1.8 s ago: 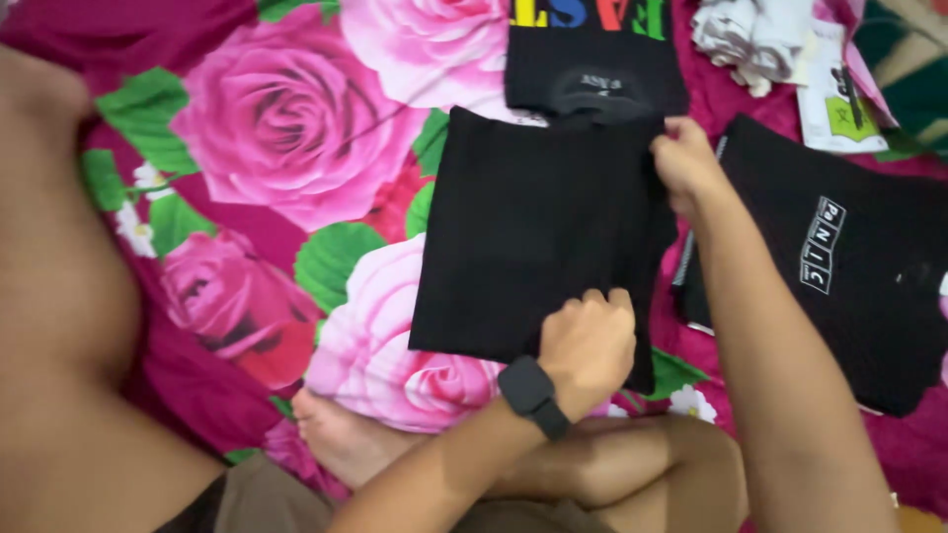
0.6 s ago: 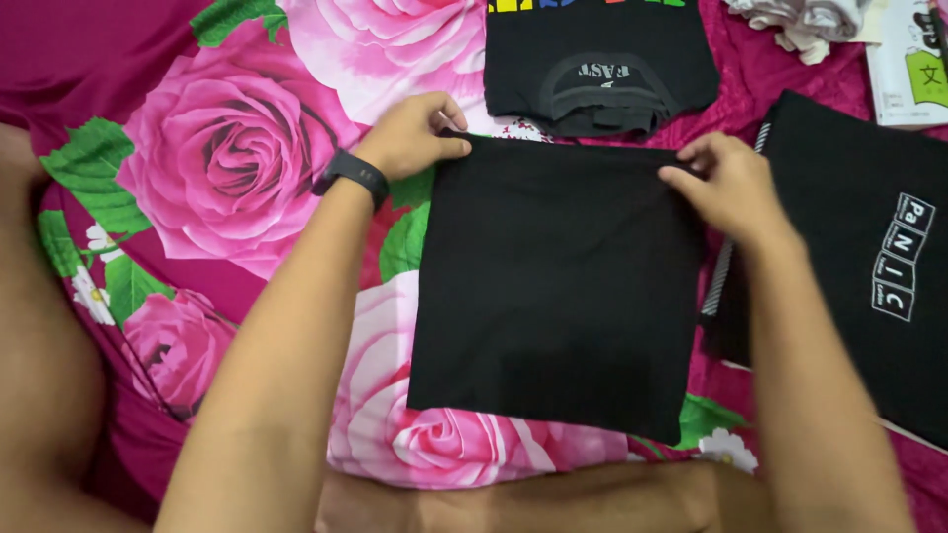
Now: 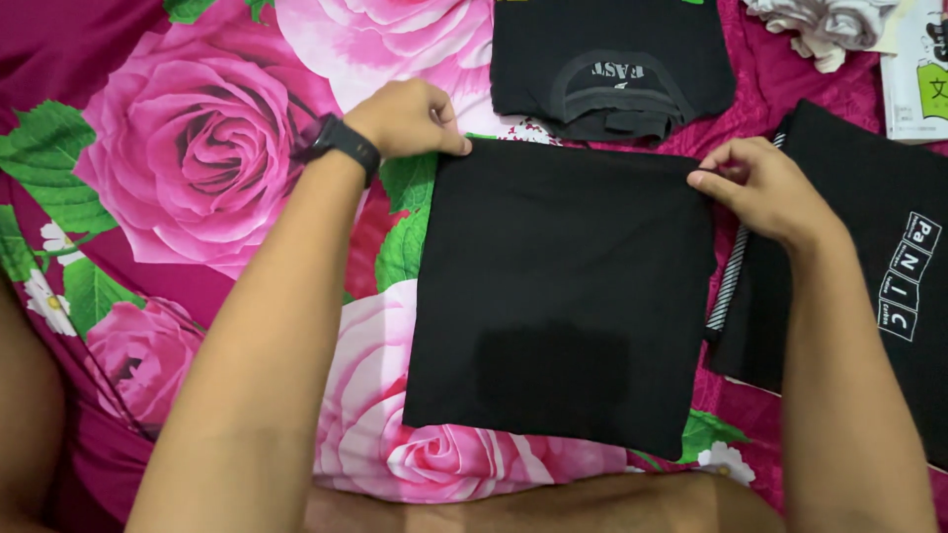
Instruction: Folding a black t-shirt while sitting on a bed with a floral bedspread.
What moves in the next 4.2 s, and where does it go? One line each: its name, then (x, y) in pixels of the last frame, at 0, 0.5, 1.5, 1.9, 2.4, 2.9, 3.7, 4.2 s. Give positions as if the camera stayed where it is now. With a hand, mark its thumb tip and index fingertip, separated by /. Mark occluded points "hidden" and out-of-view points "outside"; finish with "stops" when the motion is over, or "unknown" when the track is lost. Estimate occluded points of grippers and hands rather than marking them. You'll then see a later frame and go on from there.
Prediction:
plain black folded t-shirt: (561, 296) (565, 297) (576, 304) (576, 304) (576, 304) (576, 304) (589, 335) (579, 322)
left hand: (467, 150)/(454, 137) (470, 146)/(444, 141) (487, 189)/(454, 133) (550, 254)/(553, 201) (538, 317)/(534, 265) (527, 382)/(517, 328) (464, 449)/(460, 422) (443, 436)/(436, 423)
right hand: (691, 182)/(704, 178) (693, 176)/(701, 172) (664, 208)/(704, 164) (578, 247)/(604, 196) (550, 312)/(578, 263) (538, 381)/(559, 327) (611, 455)/(633, 431) (643, 427)/(641, 414)

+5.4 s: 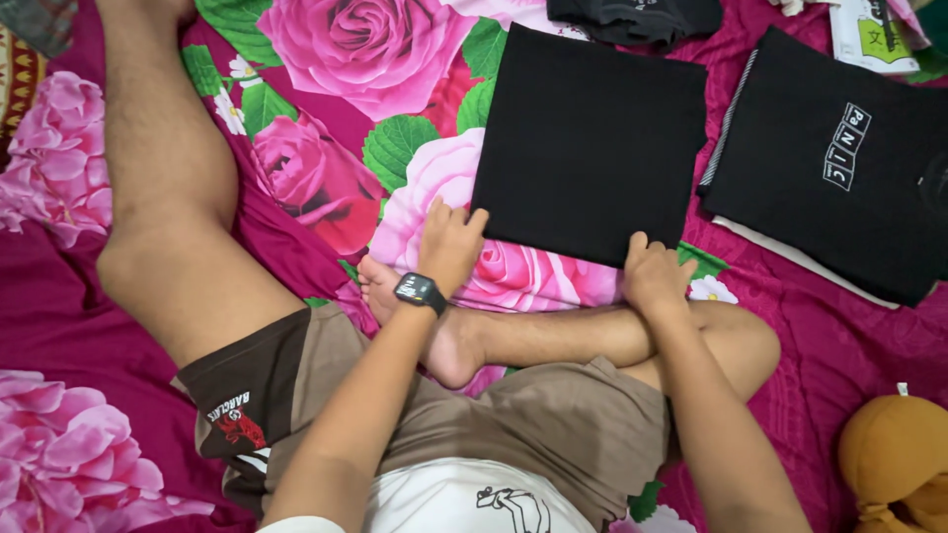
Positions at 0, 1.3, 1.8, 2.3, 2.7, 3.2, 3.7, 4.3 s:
left hand: (474, 230)/(482, 215) (480, 222)/(471, 221) (518, 246)/(506, 239) (480, 234)/(471, 238) (517, 204)/(502, 162) (517, 214)/(494, 178) (518, 214)/(498, 172) (523, 226)/(497, 179)
right hand: (641, 259)/(643, 250) (585, 259)/(608, 251) (565, 254)/(580, 255) (649, 276)/(662, 280) (522, 174)/(528, 141) (483, 147)/(494, 104) (507, 49)/(536, 20) (606, 218)/(625, 172)

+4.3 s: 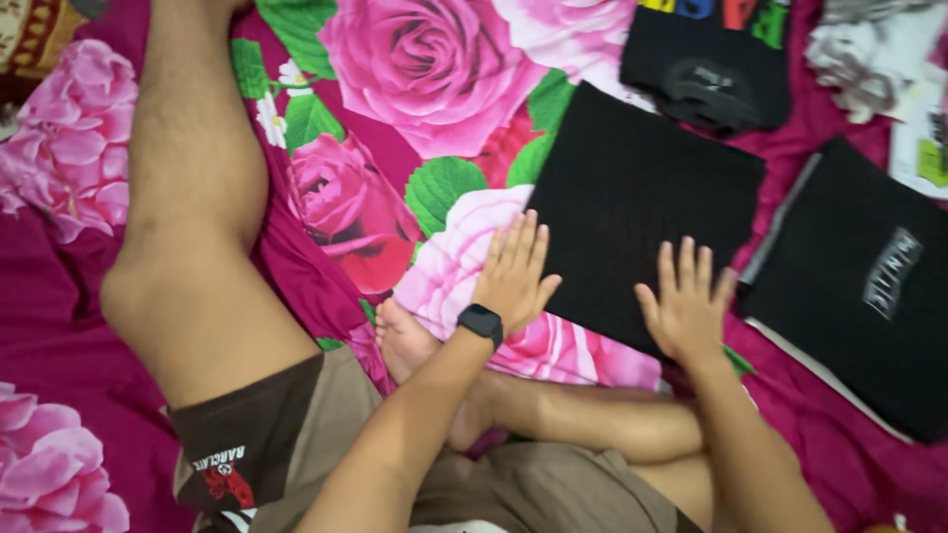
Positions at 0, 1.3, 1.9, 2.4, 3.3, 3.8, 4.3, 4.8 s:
plain black folded t-shirt: (640, 219) (640, 219) (640, 219) (640, 219) (640, 219) (640, 219) (651, 227) (651, 240)
left hand: (557, 278)/(541, 224) (646, 291)/(653, 275) (740, 195)/(766, 156) (735, 181)/(763, 145) (539, 312)/(555, 262) (519, 307)/(543, 277) (512, 304)/(533, 289) (523, 310)/(538, 304)
right hand: (640, 285)/(669, 243) (676, 272)/(682, 275) (664, 246)/(705, 224) (665, 254)/(704, 232) (671, 259)/(699, 236) (641, 360)/(663, 316) (669, 351)/(678, 338) (729, 394)/(738, 380)

